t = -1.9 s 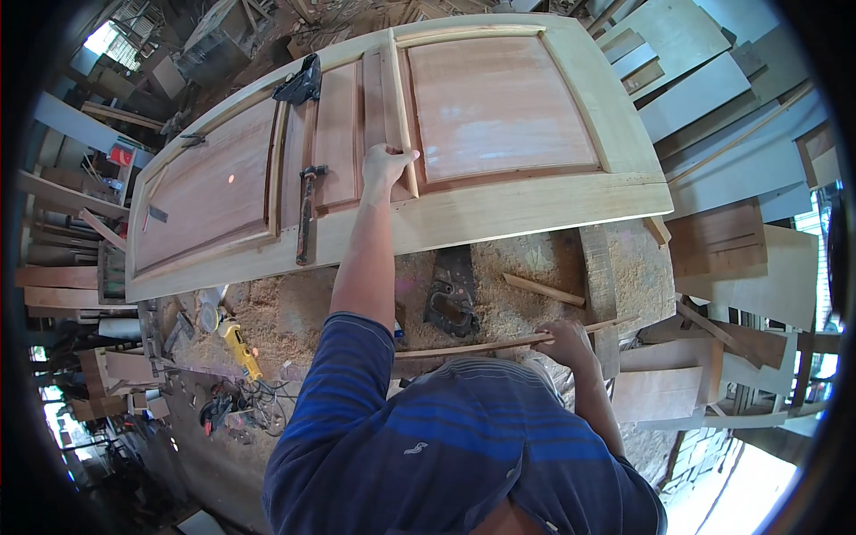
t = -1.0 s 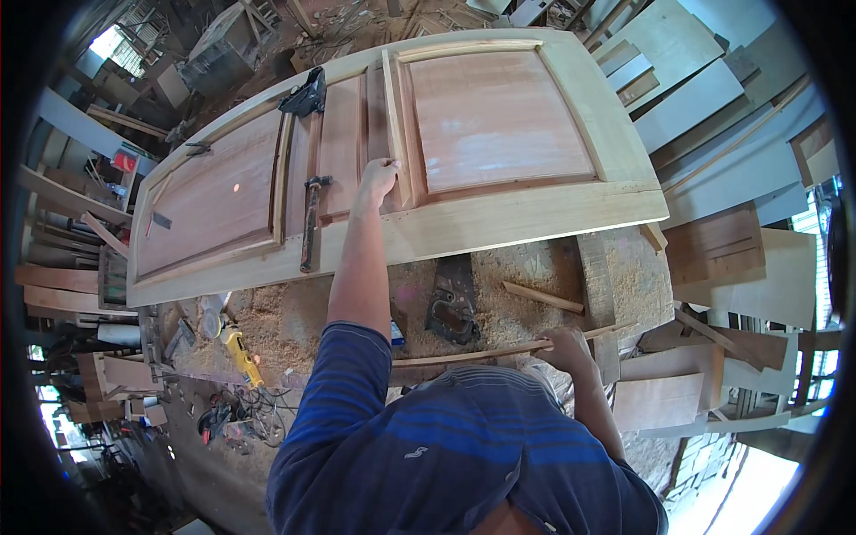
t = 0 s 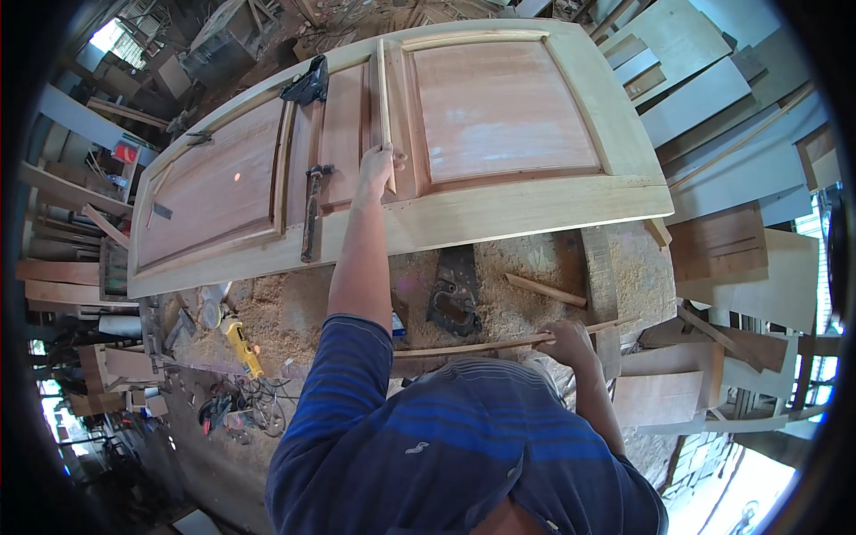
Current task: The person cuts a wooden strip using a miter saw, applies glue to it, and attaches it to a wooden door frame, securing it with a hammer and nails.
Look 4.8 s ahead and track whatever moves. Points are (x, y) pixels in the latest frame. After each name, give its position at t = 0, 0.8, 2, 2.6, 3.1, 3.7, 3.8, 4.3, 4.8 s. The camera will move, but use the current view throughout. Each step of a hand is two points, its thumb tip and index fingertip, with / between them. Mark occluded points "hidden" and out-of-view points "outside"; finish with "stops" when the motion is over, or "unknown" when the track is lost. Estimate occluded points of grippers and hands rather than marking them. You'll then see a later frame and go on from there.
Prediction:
long mitered wooden strip: (506, 344) (539, 283) (539, 238) (541, 221) (549, 221) (554, 231) (545, 232) (475, 270) (361, 333)
left hand: (390, 141)/(397, 149) (396, 179)/(380, 172) (323, 243)/(327, 236) (399, 243)/(397, 225) (380, 256)/(378, 235) (326, 285)/(322, 261) (319, 292)/(315, 268) (391, 308)/(377, 276) (382, 345)/(370, 332)
right hand: (537, 348)/(542, 333) (611, 305)/(622, 292) (617, 248)/(629, 234) (654, 215)/(663, 201) (657, 214)/(668, 205) (629, 213)/(647, 211) (621, 216)/(638, 210) (567, 241)/(572, 244) (464, 281)/(468, 291)

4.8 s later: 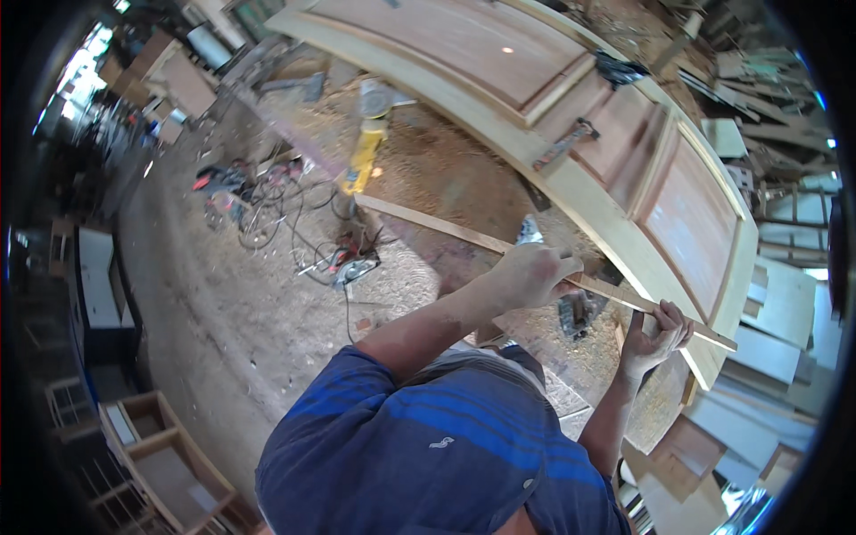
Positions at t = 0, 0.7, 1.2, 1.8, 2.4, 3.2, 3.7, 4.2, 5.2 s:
long mitered wooden strip: (548, 265) (377, 330) (255, 346) (150, 318) (122, 273) (100, 218) (102, 182) (139, 171) (190, 164)
left hand: (571, 291)/(573, 274) (391, 340)/(382, 326) (258, 356)/(246, 346) (154, 325)/(144, 321) (123, 283)/(118, 282) (99, 224)/(97, 220) (100, 186)/(101, 183) (132, 176)/(133, 178) (180, 153)/(183, 153)
right hand: (645, 305)/(656, 314) (470, 292)/(486, 280) (304, 299)/(295, 291) (162, 275)/(153, 268) (130, 246)/(126, 238) (107, 205)/(104, 199) (109, 177)/(109, 170) (133, 196)/(138, 193) (202, 209)/(204, 213)

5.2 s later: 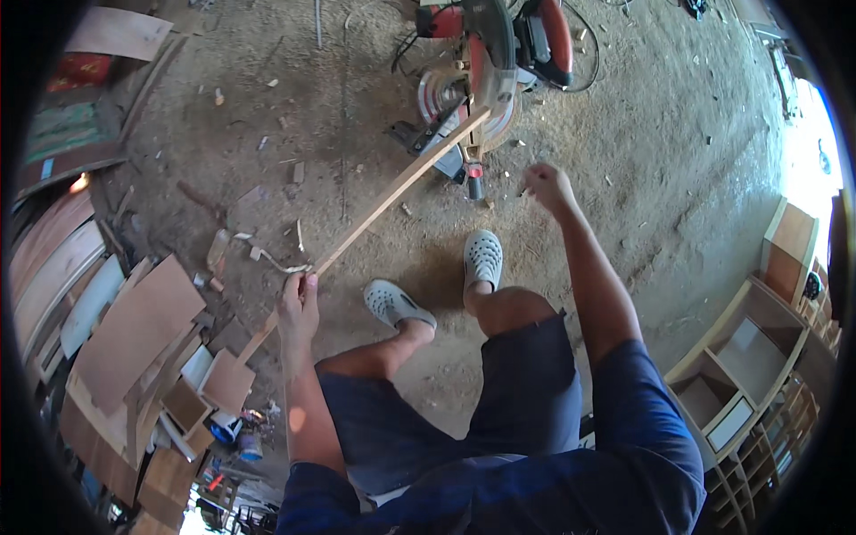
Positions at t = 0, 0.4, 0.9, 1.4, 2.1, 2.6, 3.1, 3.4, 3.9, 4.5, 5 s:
long mitered wooden strip: (361, 225) (305, 153) (367, 158) (403, 203) (430, 177) (414, 187) (398, 162) (422, 158) stops
short wooden offcut: hidden hidden (537, 75) (548, 102) stops
red and gray miter saw: (475, 83) (475, 83) (475, 83) (475, 83) (475, 83) (475, 83) (475, 83) (475, 83) (497, 96) (491, 117) (490, 118)
left hand: (312, 276)/(308, 275) (273, 243)/(276, 245) (315, 248)/(313, 253) (315, 277)/(315, 268) (437, 180)/(431, 174) (411, 197)/(398, 203) (411, 161)/(400, 176) (423, 166)/(410, 181) (430, 151)/(432, 165) (422, 154)/(420, 156) (423, 154)/(419, 155)
right hand: (523, 173)/(525, 173) (490, 99)/(501, 96) (527, 98)/(535, 103) (567, 128)/(575, 129) (491, 136)/(489, 135) (453, 142)/(457, 144) (574, 67)/(576, 62) outside (560, 14)/(566, 27) (583, 93)/(558, 93) (579, 99)/(548, 105)

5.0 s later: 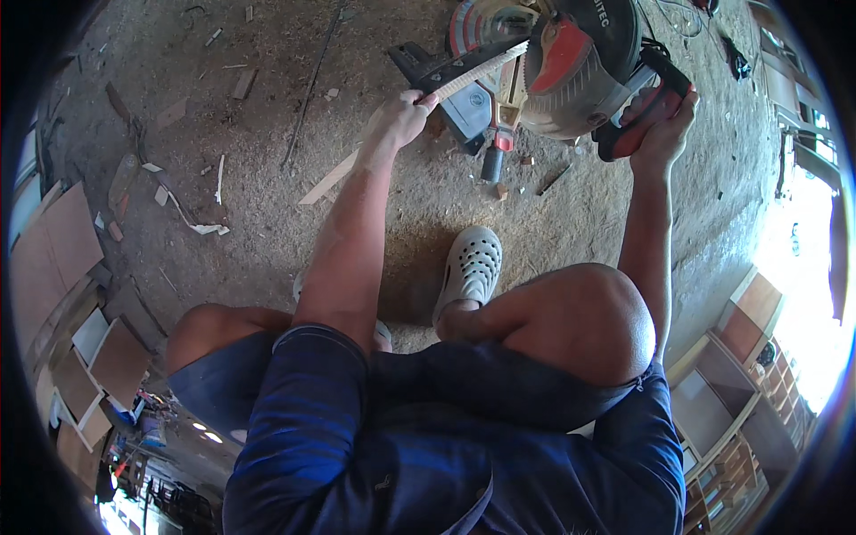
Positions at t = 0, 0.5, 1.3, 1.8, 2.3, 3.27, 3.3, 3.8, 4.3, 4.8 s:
long mitered wooden strip: (431, 99) (436, 100) (432, 101) (432, 98) (433, 98) (426, 98) (429, 98) (433, 95) (425, 102) (376, 108)
red and gray miter saw: (552, 74) (561, 73) (552, 80) (549, 78) (549, 77) (538, 82) (541, 83) (546, 82) (553, 80) (597, 72)
left hand: (431, 94)/(421, 99) (435, 95)/(424, 100) (433, 95)/(422, 93) (432, 95)/(425, 95) (430, 94)/(421, 100) (433, 93)/(423, 98) (433, 94)/(422, 99) (442, 92)/(431, 95) (433, 95)/(424, 101) (363, 126)/(360, 141)
right hand: (697, 95)/(648, 86) (707, 79)/(664, 82) (696, 101)/(648, 97) (689, 103)/(642, 99) (688, 107)/(640, 101) (673, 123)/(624, 110) (670, 124)/(622, 111) (670, 123)/(638, 106) (709, 81)/(661, 65) outside

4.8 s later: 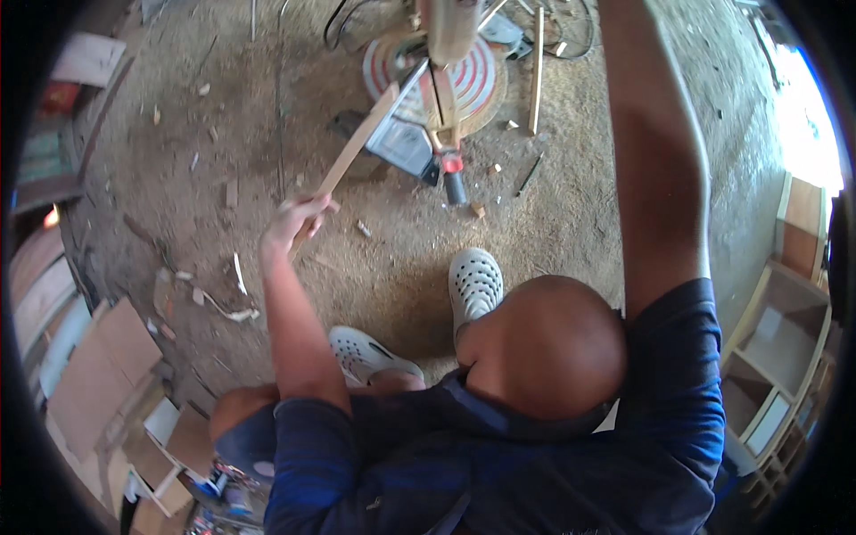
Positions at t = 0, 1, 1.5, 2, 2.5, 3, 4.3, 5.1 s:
long mitered wooden strip: (334, 177) (174, 185) (258, 290) hidden hidden hidden hidden hidden
short wooden offcut: (538, 71) (559, 59) (636, 92) hidden hidden hidden hidden hidden
short wooden offcut: (492, 13) (550, 57) (606, 74) hidden hidden hidden hidden hidden
red and gray miter saw: (444, 67) outside stops
left hand: (327, 196)/(333, 208) (175, 254)/(182, 253) (258, 303)/(241, 303) unknown
right hand: outside (557, 101)/(567, 105) (659, 154)/(654, 172) unknown

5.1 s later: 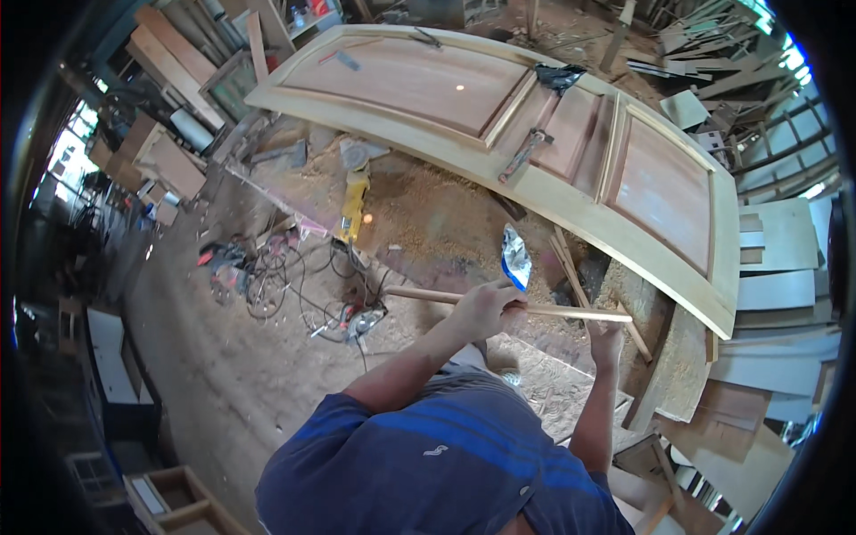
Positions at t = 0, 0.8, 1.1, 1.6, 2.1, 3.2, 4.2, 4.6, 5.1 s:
long mitered wooden strip: (508, 306) (612, 313) (653, 303) (671, 277) (666, 261) (650, 246) stops
short wooden offcut: (563, 265) (564, 319) stops
short wooden offcut: (571, 265) (571, 302) stops
left hand: (521, 314)/(523, 302) (604, 316)/(609, 305) (597, 263)/(601, 250) (588, 259)/(588, 249) (591, 216)/(591, 204) (587, 216)/(587, 210) (601, 198)/(593, 182) (571, 181)/(568, 176) (575, 190)/(567, 190)
right hand: (589, 321)/(603, 310) (617, 333)/(623, 321) (663, 328)/(669, 316) (679, 289)/(682, 282) (682, 279)/(685, 269) (673, 272)/(673, 261) stops

